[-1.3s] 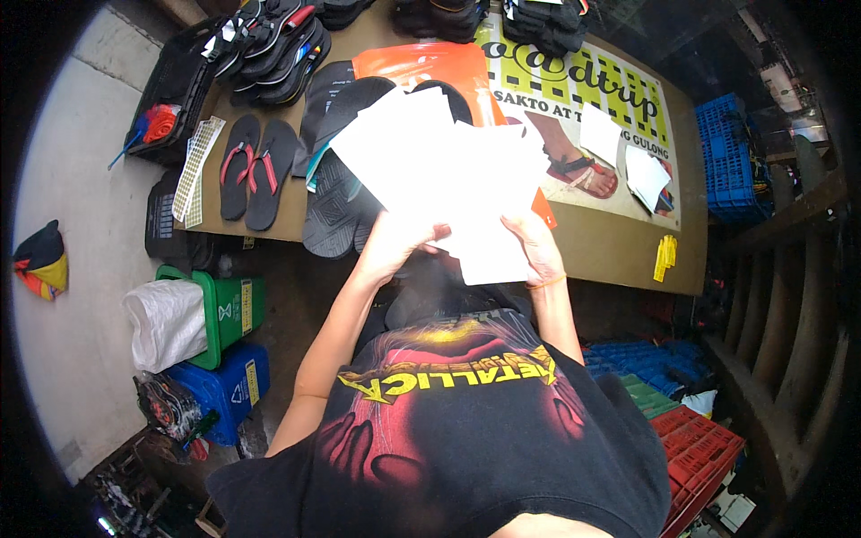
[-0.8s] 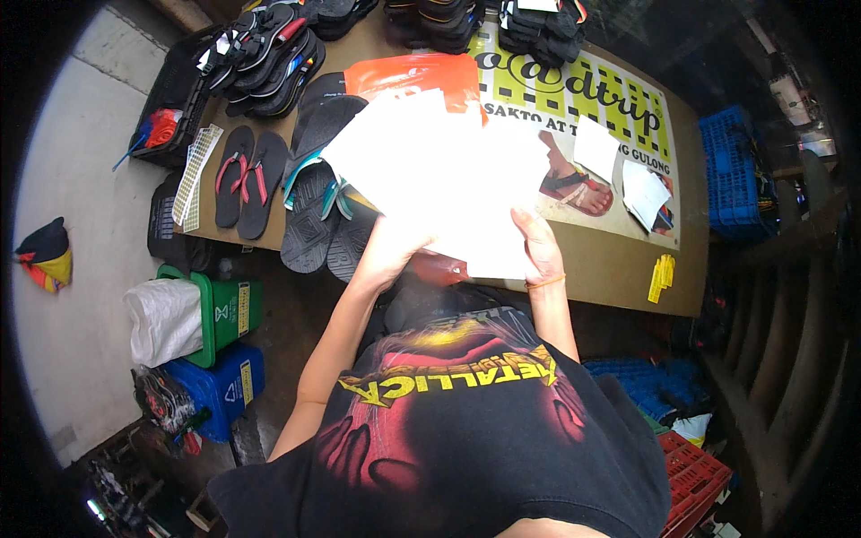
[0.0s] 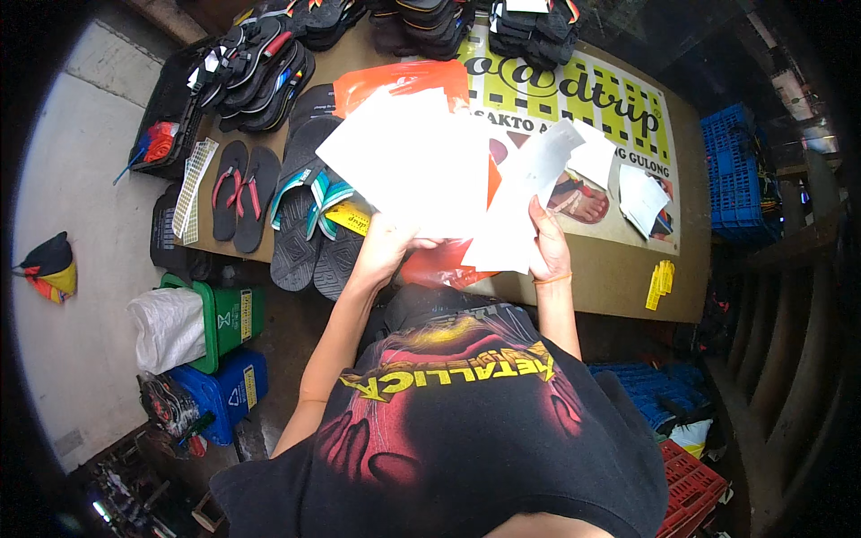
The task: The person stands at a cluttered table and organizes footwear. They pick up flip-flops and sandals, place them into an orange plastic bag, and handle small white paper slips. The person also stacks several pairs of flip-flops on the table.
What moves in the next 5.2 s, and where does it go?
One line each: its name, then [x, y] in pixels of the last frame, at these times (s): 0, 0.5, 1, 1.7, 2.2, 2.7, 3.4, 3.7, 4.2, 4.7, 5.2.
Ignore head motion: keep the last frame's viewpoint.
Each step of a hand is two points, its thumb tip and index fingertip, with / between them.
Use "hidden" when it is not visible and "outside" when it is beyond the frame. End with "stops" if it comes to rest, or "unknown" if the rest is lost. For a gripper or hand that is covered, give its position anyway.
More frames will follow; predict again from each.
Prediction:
bunch of white paper slips: [451, 182] [440, 167] [446, 171] [484, 186] [548, 102] [548, 102] [548, 102] hidden hidden hidden hidden
stack of black sandals with teal straps: [326, 208] [326, 208] [326, 208] [326, 208] [326, 208] [401, 195] [344, 221] [262, 287] [277, 391] [290, 347] [292, 328]
left hand: [425, 220]/[433, 219] [419, 201]/[422, 191] [420, 197]/[426, 193] [450, 222]/[449, 222] [241, 182]/[262, 185] [352, 156]/[364, 176] [258, 200]/[279, 193] [197, 345]/[204, 327] [281, 437]/[287, 422] [277, 381]/[291, 374] [278, 369]/[296, 372]
right hand: [533, 200]/[513, 189] [511, 188]/[492, 175] [509, 185]/[489, 174] [515, 171]/[504, 158] [512, 165]/[507, 173] [447, 211]/[435, 217] [454, 224]/[450, 233] [382, 224]/[386, 230] [274, 325]/[284, 323] [297, 314]/[305, 312] [287, 289]/[293, 288]

